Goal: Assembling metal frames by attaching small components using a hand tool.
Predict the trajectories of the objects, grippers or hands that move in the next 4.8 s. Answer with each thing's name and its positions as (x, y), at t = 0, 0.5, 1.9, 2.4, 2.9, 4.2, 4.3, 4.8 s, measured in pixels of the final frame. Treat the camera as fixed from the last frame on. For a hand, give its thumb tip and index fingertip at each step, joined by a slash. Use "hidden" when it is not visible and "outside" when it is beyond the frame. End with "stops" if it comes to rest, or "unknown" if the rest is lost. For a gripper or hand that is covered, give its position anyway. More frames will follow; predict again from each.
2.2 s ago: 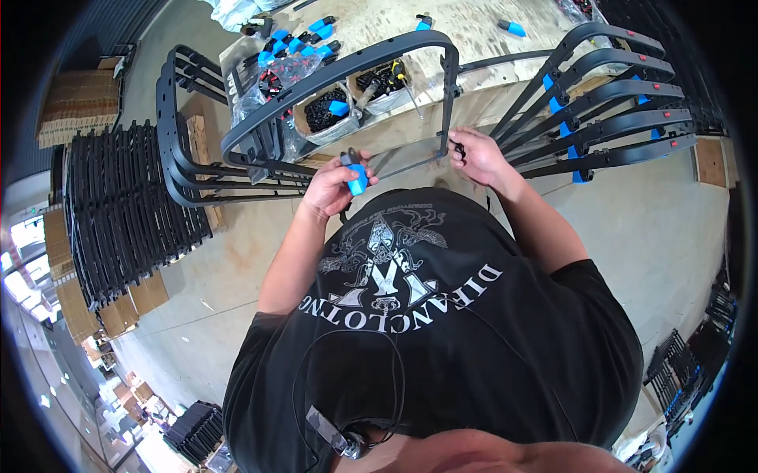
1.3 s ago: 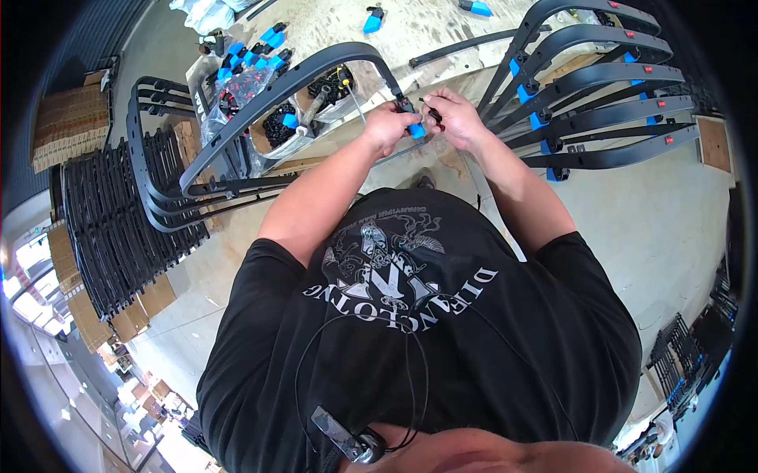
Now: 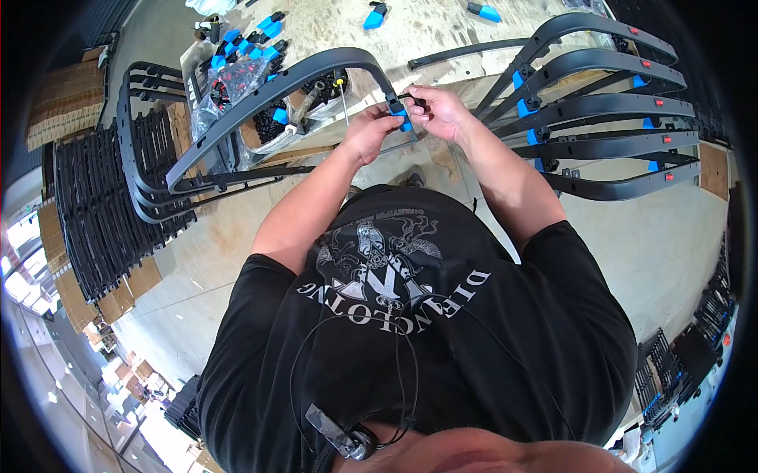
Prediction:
blue and black plastic latch: (403, 118) (401, 117) (398, 112) (395, 107) stops
left hand: (400, 119)/(400, 107) (397, 114)/(397, 108) (387, 122)/(385, 117) (381, 93)/(389, 113) (384, 104)/(385, 102) (340, 108)/(331, 100) (296, 116)/(288, 113) (309, 185)/(303, 168)
right hand: (412, 91)/(407, 93) (400, 95)/(408, 101) (404, 105)/(396, 121) (399, 103)/(408, 101) (398, 104)/(406, 102) (421, 113)/(422, 113) (425, 136)/(422, 136) (310, 170)/(304, 163)

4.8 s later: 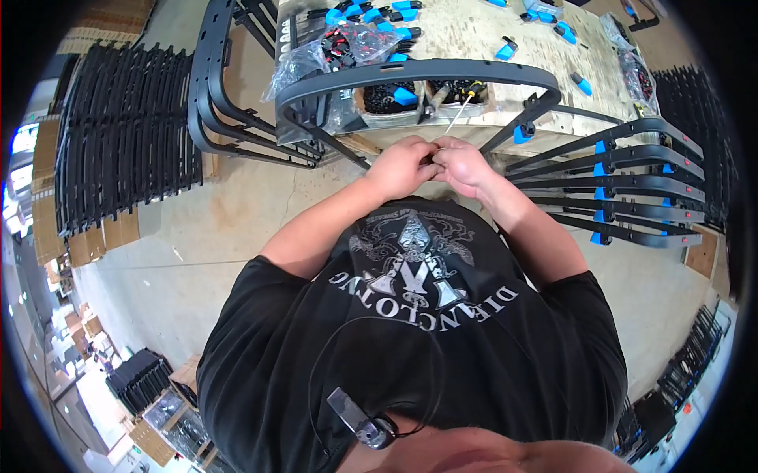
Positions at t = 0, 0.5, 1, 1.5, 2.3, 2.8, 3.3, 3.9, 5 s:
blue and black plastic latch: (405, 96) (405, 96) (389, 117) (368, 147) (331, 152) (327, 147) (329, 147) (317, 145) (317, 145)
small black bolt: (429, 158) (346, 163) (308, 176) (315, 161) (313, 145) (312, 142) (313, 138) hidden hidden
small black nut: hidden hidden hidden hidden hidden hidden hidden (335, 158) (329, 140)
left hand: (437, 172)/(433, 154) (339, 171)/(337, 162) (308, 180)/(313, 182) (314, 166)/(318, 170) (306, 143)/(310, 148) (304, 140)/(308, 145) (309, 134)/(311, 141) (314, 169)/(317, 155) (313, 149)/(312, 149)
right hand: (435, 159)/(428, 149) (354, 153)/(348, 146) (401, 82)/(412, 77) (372, 143)/(359, 148) (323, 164)/(335, 152) (317, 157)/(333, 142) (316, 165)/(335, 149) (338, 133)/(326, 148) (330, 142)/(330, 142)

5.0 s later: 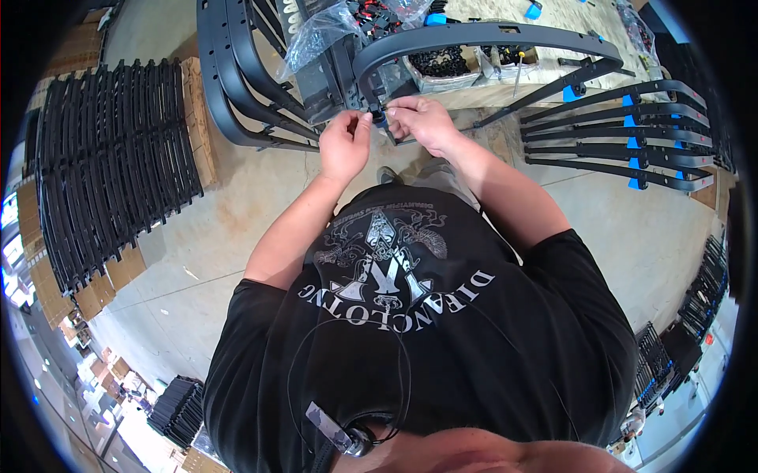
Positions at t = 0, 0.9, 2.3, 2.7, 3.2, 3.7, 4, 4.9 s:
yellow and black T-handle hex key: (521, 58) (521, 58) (521, 58) (523, 53) (506, 64) (391, 119) (358, 137) (353, 133)
metal ratchet wrench: (488, 60) (488, 60) (488, 60) (489, 61) (498, 78) (428, 141) (446, 142) (446, 151)
left hand: (372, 122)/(368, 123) (372, 115)/(364, 123) (371, 115)/(362, 123) (372, 115)/(362, 122) (370, 119)/(360, 126) (413, 136)/(402, 113) (375, 141)/(365, 120) (345, 106)/(344, 114)
right hand: (389, 113)/(385, 113) (385, 95)/(387, 113) (383, 99)/(383, 117) (510, 48)/(537, 56) (500, 98)/(511, 89) (434, 162)/(430, 147) (441, 158)/(440, 147) (438, 165)/(434, 157)

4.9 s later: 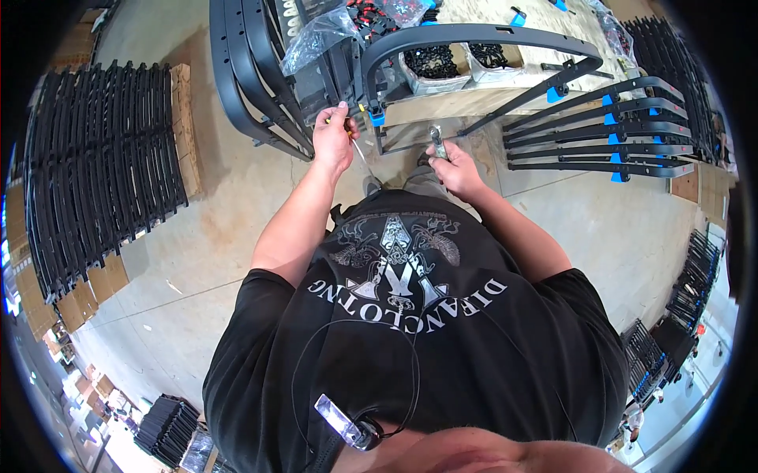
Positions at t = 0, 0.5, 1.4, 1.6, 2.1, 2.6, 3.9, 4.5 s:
yellow and black T-handle hex key: (349, 131) (347, 131) (343, 117) (342, 118) (347, 116) (339, 120) stops
metal ratchet wrench: (439, 148) (442, 156) (391, 113) (393, 141) (394, 143) (394, 145) (385, 128) (388, 132)
right hand: (431, 162)/(428, 155) (434, 168)/(434, 164) (389, 133)/(400, 120) (374, 128)/(378, 140) (392, 123)/(398, 119) (375, 127)/(375, 136) (384, 133)/(389, 131) (386, 141)/(393, 148)

